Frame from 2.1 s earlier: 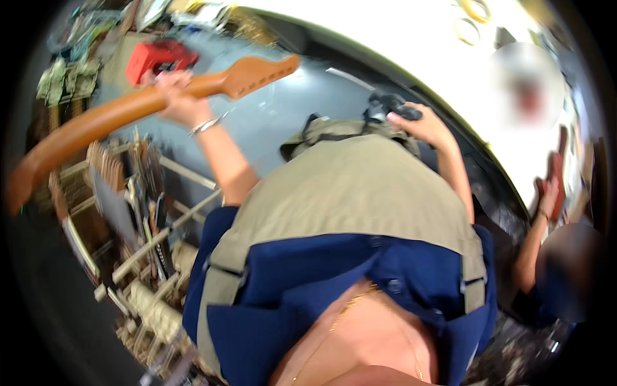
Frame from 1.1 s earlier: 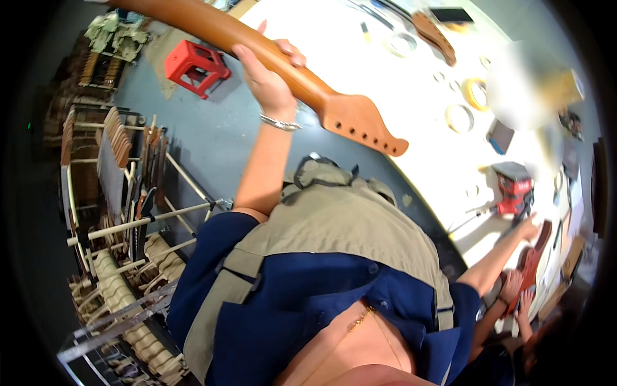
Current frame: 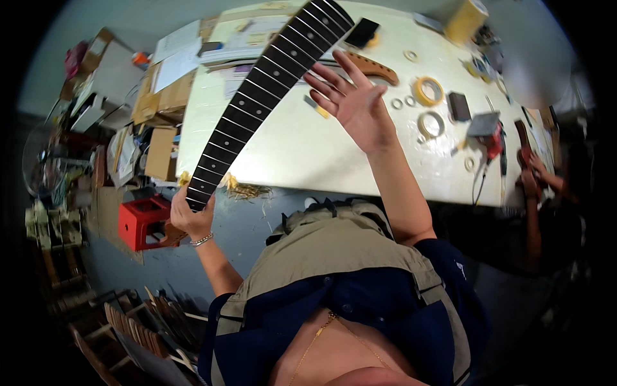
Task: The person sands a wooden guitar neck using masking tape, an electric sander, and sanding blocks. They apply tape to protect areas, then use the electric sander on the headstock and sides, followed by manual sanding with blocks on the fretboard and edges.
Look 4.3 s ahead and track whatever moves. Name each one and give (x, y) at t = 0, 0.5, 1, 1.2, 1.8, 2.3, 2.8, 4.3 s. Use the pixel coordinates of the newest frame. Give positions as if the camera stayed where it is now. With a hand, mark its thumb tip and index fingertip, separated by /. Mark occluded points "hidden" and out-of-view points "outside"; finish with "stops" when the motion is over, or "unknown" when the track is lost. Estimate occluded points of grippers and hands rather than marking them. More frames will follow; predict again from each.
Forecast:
wooden guitar neck with dark fretboard: (246, 111) (292, 123) (289, 124) (304, 117) (300, 117) (277, 129) (268, 137) (260, 152)
gray and blue sanding block: (459, 106) (459, 106) (459, 106) (457, 102) (476, 130) (419, 177) (417, 165) (386, 158)
left hand: (210, 188)/(186, 184) (213, 118)/(163, 110) (209, 95)/(213, 101) (235, 86)/(238, 83) (166, 79)/(173, 49) (156, 95)/(159, 71) (128, 120)/(138, 108) (142, 133)/(151, 146)
right hand: (389, 84)/(332, 53) (416, 144)/(400, 126) (425, 137)/(431, 134) (451, 107)/(460, 104) (493, 139)/(471, 114) (427, 169)/(447, 172) (410, 160)/(427, 157) (375, 156)/(384, 147)

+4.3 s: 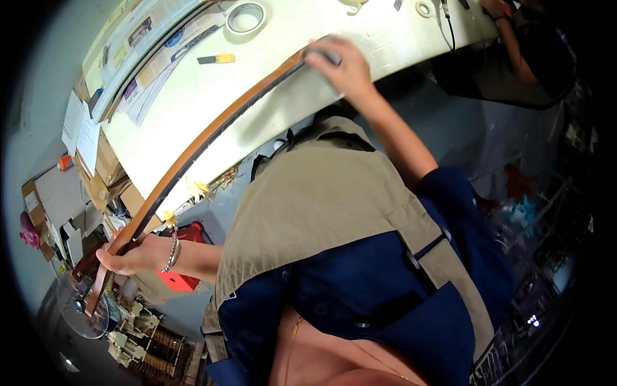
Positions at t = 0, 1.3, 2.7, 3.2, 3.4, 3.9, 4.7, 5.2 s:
wooden guitar neck with dark fretboard: (193, 152) (198, 142) (210, 148) (211, 149) (209, 153) (206, 142) stops
gray and blue sanding block: (324, 54) (348, 47) (339, 48) (347, 62) (319, 77) (353, 42) (325, 64) (334, 38)
left hand: (96, 253)/(111, 248) (104, 257)/(96, 234) (123, 255)/(113, 246) (122, 256)/(110, 247) (122, 257)/(110, 248) (116, 270)/(102, 255) (108, 292)/(98, 282) (110, 296)/(100, 286)
right hand: (311, 59)/(315, 42) (337, 38)/(343, 26) (309, 60)/(316, 46) (328, 66)/(334, 53) (306, 82)/(311, 65) (341, 38)/(353, 27) (306, 70)/(315, 51) (314, 40)/(323, 29)

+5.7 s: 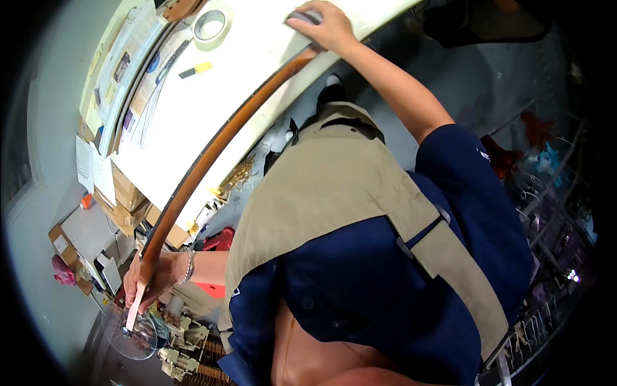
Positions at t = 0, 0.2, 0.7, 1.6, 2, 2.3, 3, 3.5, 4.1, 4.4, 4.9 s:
wooden guitar neck with dark fretboard: (207, 157) (207, 159) (207, 151) (202, 172) (190, 228) (205, 222) (204, 186) (213, 175) (206, 184) (197, 184) (191, 215)
gray and blue sanding block: (306, 19) (273, 43) (328, 44) (179, 196) (172, 225) (170, 252) (252, 71) (285, 32) (246, 101) (249, 82) (204, 139)
left hand: (139, 311)/(129, 305) (141, 314)/(130, 307) (140, 300)/(129, 293) (155, 324)/(156, 314) (168, 329)/(170, 320) (178, 342)/(177, 332) (164, 358)/(163, 342) (169, 366)/(171, 350) (163, 343)/(166, 326) (150, 311)/(157, 299) (160, 321)/(171, 308)
right hand: (291, 25)/(300, 12) (259, 56)/(265, 34) (314, 51)/(319, 35) (188, 205)/(173, 191) (178, 236)/(165, 221) (173, 273)/(164, 258) (233, 82)/(235, 69) (255, 56)/(256, 42) (237, 114)/(232, 94) (239, 96)/(236, 75) (194, 155)/(192, 135)

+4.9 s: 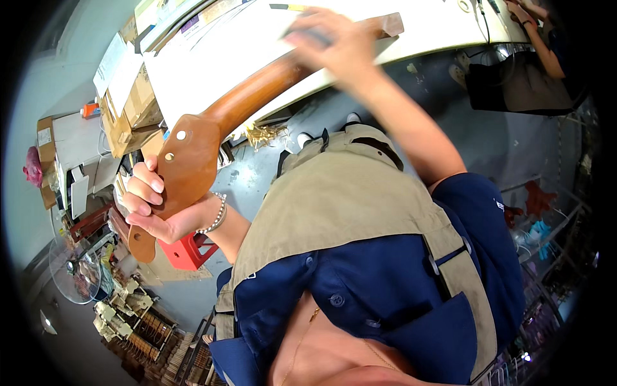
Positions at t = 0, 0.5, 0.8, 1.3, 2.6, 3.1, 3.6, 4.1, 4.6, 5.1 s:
wooden guitar neck with dark fretboard: (258, 90) (276, 81) (274, 84) (263, 87) (281, 72) (290, 67) (277, 78) (278, 72) stops
gray and blue sanding block: (308, 37) (351, 19) (348, 22) (332, 22) (223, 92) (242, 79) (358, 12) (248, 65) (244, 63) (278, 51)
left hand: (122, 217)/(148, 207) (124, 232)/(150, 222) (122, 243)/(148, 230) (121, 223)/(149, 211) (116, 205)/(134, 196) (116, 196)/(130, 190) (130, 222)/(142, 211) (115, 206)/(124, 192) (112, 193)/(122, 184) (125, 192)/(135, 183)
right hand: (289, 44)/(296, 29) (333, 19)/(338, 10) (335, 23)/(341, 12) (310, 19)/(320, 12) (207, 118)/(209, 91) (222, 105)/(227, 83) (343, 11)/(348, 8) (233, 86)/(238, 67) (228, 85)/(232, 67) (260, 69)/(264, 47)

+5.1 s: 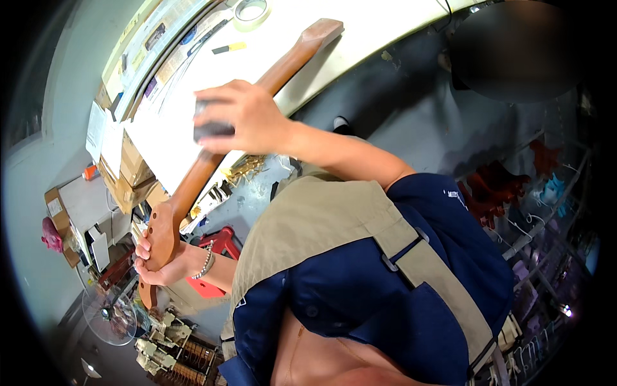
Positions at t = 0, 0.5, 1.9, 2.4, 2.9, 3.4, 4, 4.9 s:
wooden guitar neck with dark fretboard: (229, 124) (216, 136) (210, 141) (199, 173) (190, 179) (183, 185) stops
gray and blue sanding block: (214, 121) (283, 52) (293, 50) (266, 80) (263, 87) (192, 190) (280, 78) (200, 186)
left hand: (138, 265)/(143, 258) (137, 244)/(144, 236) (132, 254)/(132, 251) (143, 264)/(142, 259) (137, 255)/(142, 246) (129, 257)/(139, 245) (150, 258)/(137, 258) (160, 291)/(139, 294)
right hand: (204, 143)/(200, 122) (270, 63)/(271, 46) (284, 61)/(282, 44) (260, 96)/(251, 79) (266, 106)/(249, 93) (210, 201)/(182, 209) (279, 95)/(267, 82) (217, 201)/(190, 211)

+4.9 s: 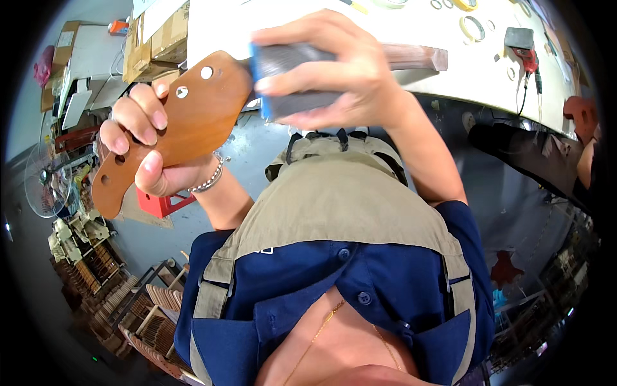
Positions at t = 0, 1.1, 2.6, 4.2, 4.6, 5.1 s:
wooden guitar neck with dark fretboard: (299, 66) (313, 55) (346, 48) (443, 36) (358, 65) (364, 67)
gray and blue sanding block: (297, 80) (421, 56) (318, 21) (458, 162) (412, 62) (424, 56)
left hand: (148, 164)/(117, 150) (133, 119)/(122, 105) (155, 159)/(131, 153) (425, 44)/(415, 26) (351, 67)/(352, 60) (348, 71)/(353, 60)
right hand: (291, 108)/(272, 93) (406, 51)/(417, 42) (291, 21)/(305, 14) (471, 152)/(470, 151) (399, 64)/(412, 55) (413, 61)/(421, 50)

